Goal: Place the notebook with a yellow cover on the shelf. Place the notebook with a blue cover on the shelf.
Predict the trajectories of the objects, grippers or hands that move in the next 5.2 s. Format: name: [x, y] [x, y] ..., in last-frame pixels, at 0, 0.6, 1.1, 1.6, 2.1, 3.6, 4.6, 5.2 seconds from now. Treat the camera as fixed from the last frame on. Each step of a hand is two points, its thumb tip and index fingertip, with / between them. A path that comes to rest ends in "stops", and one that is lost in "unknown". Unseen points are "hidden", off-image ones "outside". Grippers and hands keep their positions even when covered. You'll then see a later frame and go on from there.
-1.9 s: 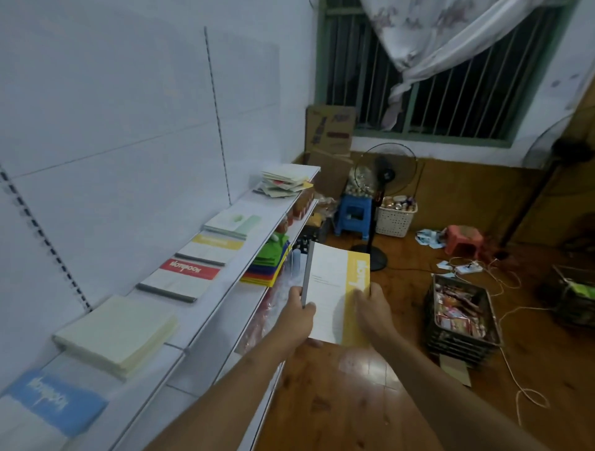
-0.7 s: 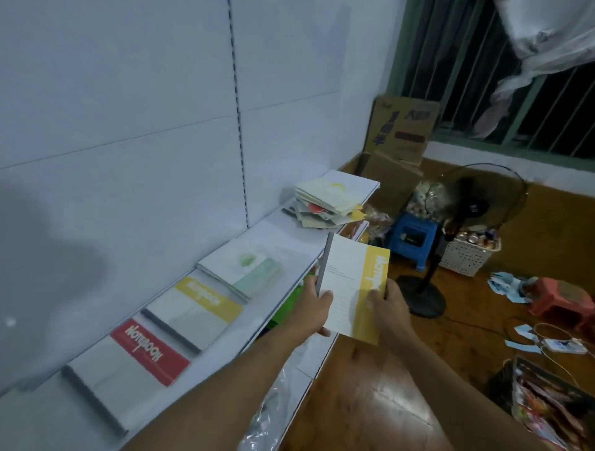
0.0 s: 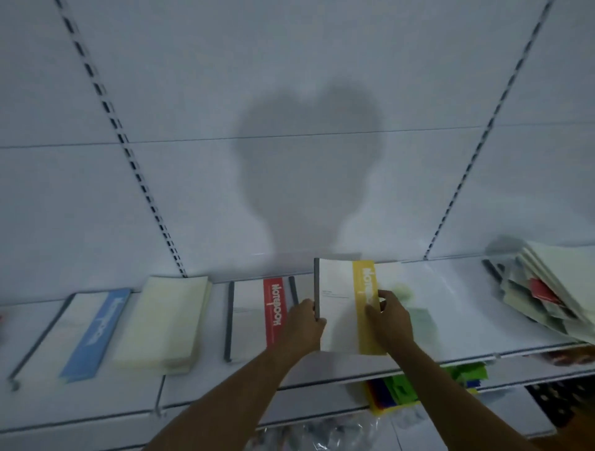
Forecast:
white notebook with yellow stripe: [347, 305] [326, 309] [325, 310] [324, 303] stops
white notebook with blue stripe: hidden hidden outside outside outside outside outside [60, 322]
left hand: [323, 317]/[319, 312] [299, 317]/[295, 311] [307, 320]/[298, 310] [252, 346]/[249, 351] outside outside outside outside
right hand: [369, 303]/[374, 292] [343, 301]/[347, 298] [342, 303]/[337, 301] [298, 293]/[298, 291] outside outside outside [32, 333]/[60, 331]

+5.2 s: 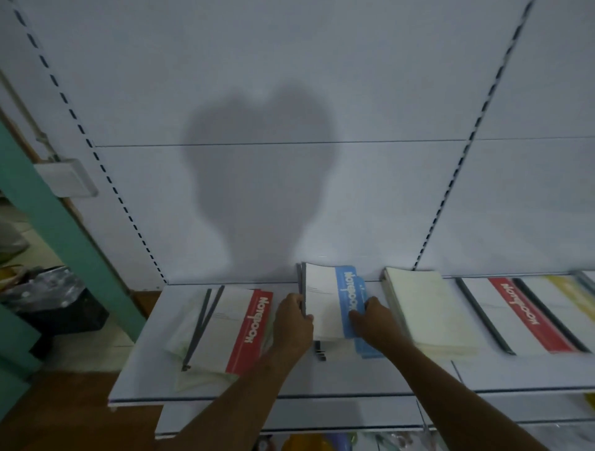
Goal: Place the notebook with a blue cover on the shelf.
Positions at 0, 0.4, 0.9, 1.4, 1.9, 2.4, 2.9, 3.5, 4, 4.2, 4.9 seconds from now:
white notebook with blue stripe: [331, 301] [343, 314] [348, 312] stops
white notebook with red stripe: [232, 329] [232, 329] [232, 329] [238, 329] [291, 325] [564, 442] outside outside outside outside [547, 314]
left hand: [310, 314]/[305, 301] [323, 328]/[319, 312] [281, 317]/[273, 306] [221, 330]/[208, 316] [256, 317]/[256, 300] [526, 415]/[519, 368] outside outside outside outside [538, 328]/[503, 306]
right hand: [351, 308]/[363, 309] [365, 322]/[377, 322] [297, 317]/[308, 312] [247, 336]/[256, 337] [304, 325]/[313, 328] outside outside outside outside outside [543, 310]/[543, 306]

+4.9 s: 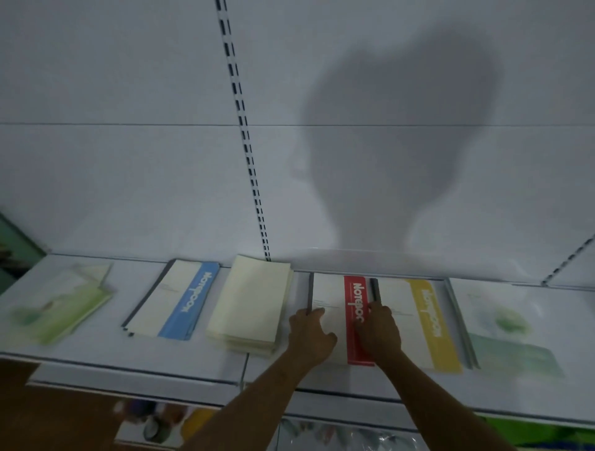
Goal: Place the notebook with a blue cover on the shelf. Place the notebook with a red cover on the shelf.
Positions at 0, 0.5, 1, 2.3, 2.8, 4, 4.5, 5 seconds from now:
light green illustrated notebook: [54, 309] [54, 309] [54, 309] [54, 309] [40, 307] [35, 315] [28, 330] [82, 368]
left hand: [334, 332]/[320, 306] [302, 327]/[302, 326] [123, 387]/[132, 384] outside [19, 308]/[9, 316] [14, 330]/[15, 312] [9, 339]/[13, 320] [64, 380]/[77, 344]
right hand: [356, 314]/[366, 311] [345, 317]/[359, 302] [153, 343]/[158, 342] outside [53, 296]/[99, 277] [43, 323]/[82, 323] [57, 331]/[80, 340] [110, 379]/[127, 389]

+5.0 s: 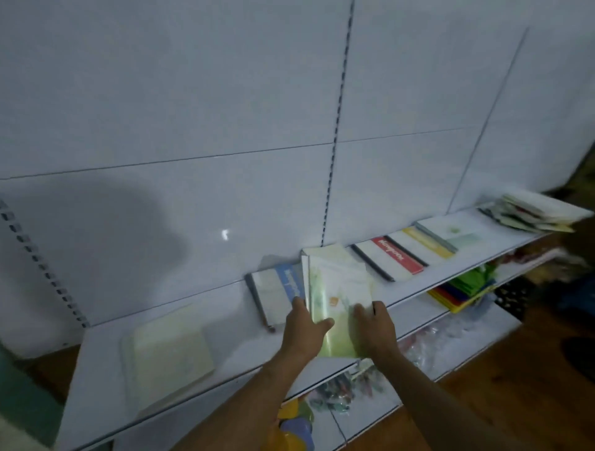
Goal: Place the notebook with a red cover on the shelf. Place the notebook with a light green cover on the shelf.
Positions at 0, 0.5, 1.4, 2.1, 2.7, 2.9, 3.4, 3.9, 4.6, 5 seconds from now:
light green illustrated notebook: [338, 305] [522, 335] outside [483, 218] [451, 230] stops
left hand: [333, 317]/[311, 304] [517, 340]/[492, 320] [583, 258]/[582, 265] [472, 218]/[466, 216] [454, 237]/[440, 230] [455, 237]/[441, 231] [417, 251]/[412, 254] outside outside [130, 376]/[120, 381]
right hand: [357, 303]/[362, 310] [551, 342]/[554, 345] outside [499, 215]/[496, 217] [466, 226]/[459, 220] [467, 227]/[459, 224] [411, 245]/[404, 244] [336, 362]/[344, 367] [114, 423]/[116, 430] [159, 344]/[162, 336]

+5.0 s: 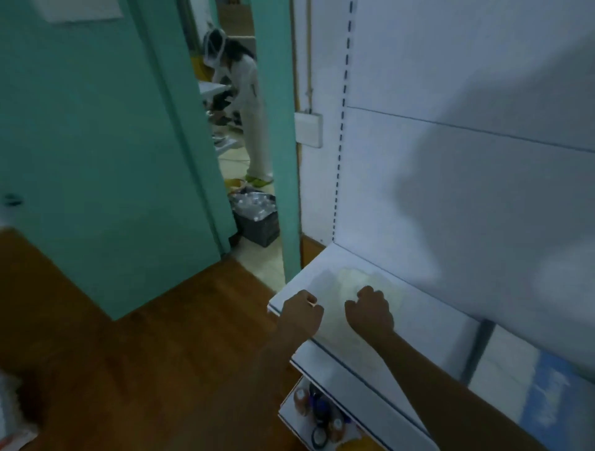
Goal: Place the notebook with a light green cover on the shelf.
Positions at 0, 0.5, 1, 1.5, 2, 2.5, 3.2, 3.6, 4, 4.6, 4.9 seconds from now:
thin cream-white notebook bundle: [358, 307] [354, 313] [381, 324] outside hidden hidden outside outside outside outside outside
left hand: [319, 303]/[314, 299] [342, 319]/[325, 305] [353, 314]/[351, 300] outside unknown
right hand: [352, 301]/[360, 297] [357, 324]/[380, 321] [399, 329]/[412, 342] outside unknown

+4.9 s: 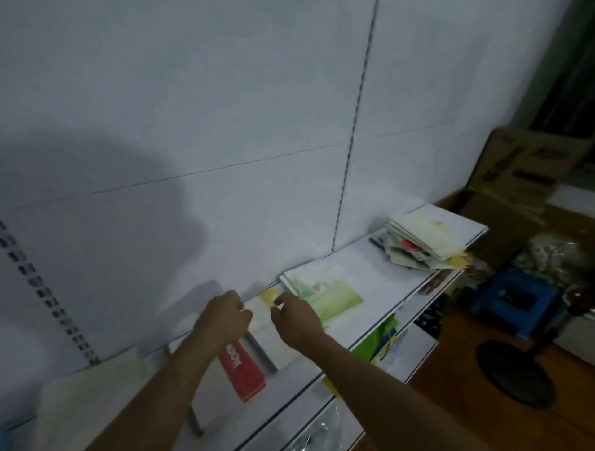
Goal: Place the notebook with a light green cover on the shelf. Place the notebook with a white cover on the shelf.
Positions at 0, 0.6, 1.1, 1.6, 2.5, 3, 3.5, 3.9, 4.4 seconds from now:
thick cream-white notebook bundle: [429, 233] [429, 233] [429, 233] [431, 230] [451, 228] [420, 224] [370, 329] outside hidden
left hand: [246, 311]/[240, 310] [472, 271]/[470, 277] [460, 218]/[457, 220] [425, 229]/[414, 233] [454, 223]/[437, 222] [428, 225]/[411, 221] [406, 337]/[373, 347] outside unknown
right hand: [272, 305]/[276, 302] [530, 278]/[525, 282] [519, 232]/[516, 240] [443, 221]/[443, 220] [452, 221]/[449, 230] [418, 215]/[414, 220] [365, 304]/[339, 291] outside unknown

